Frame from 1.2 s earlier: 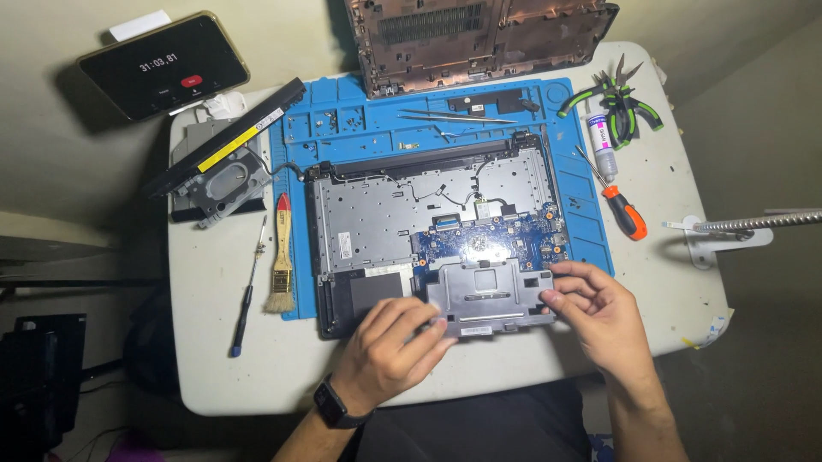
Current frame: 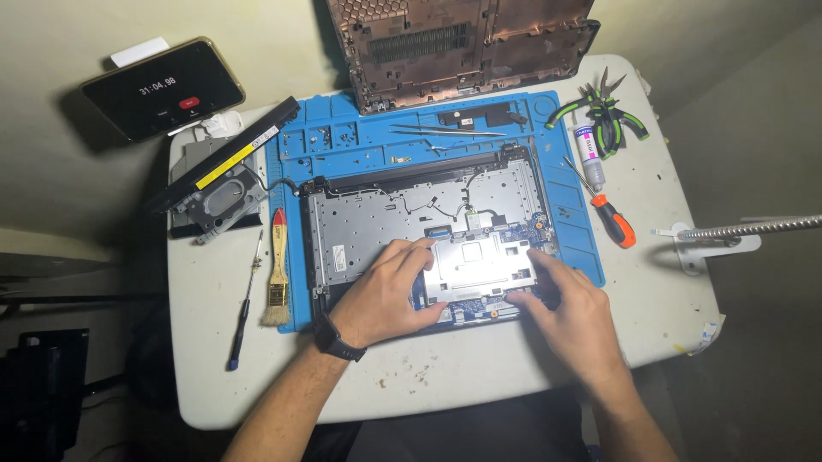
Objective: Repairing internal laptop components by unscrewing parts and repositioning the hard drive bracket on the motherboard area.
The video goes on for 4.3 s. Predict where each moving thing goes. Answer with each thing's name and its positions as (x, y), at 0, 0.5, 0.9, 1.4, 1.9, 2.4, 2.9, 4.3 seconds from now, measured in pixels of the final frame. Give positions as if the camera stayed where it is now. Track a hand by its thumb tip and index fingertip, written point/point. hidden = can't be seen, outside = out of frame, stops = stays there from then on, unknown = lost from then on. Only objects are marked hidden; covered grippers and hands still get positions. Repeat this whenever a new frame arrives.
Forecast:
black and blue precision screwdriver: (244, 318) (244, 318) (244, 318) (244, 318) (244, 318) (244, 318) (244, 318) (410, 182)
left hand: (443, 305)/(429, 272) (441, 303)/(436, 261) (441, 287)/(443, 251) (438, 288)/(441, 255) (432, 285)/(436, 258) (388, 290)/(387, 258) (246, 338)/(225, 331) (419, 180)/(417, 179)
right hand: (514, 297)/(534, 251) (514, 287)/(531, 253) (503, 282)/(506, 249) (498, 277)/(499, 253) (505, 277)/(502, 259) (538, 265)/(520, 247) (478, 295)/(475, 267) (489, 268)/(472, 240)

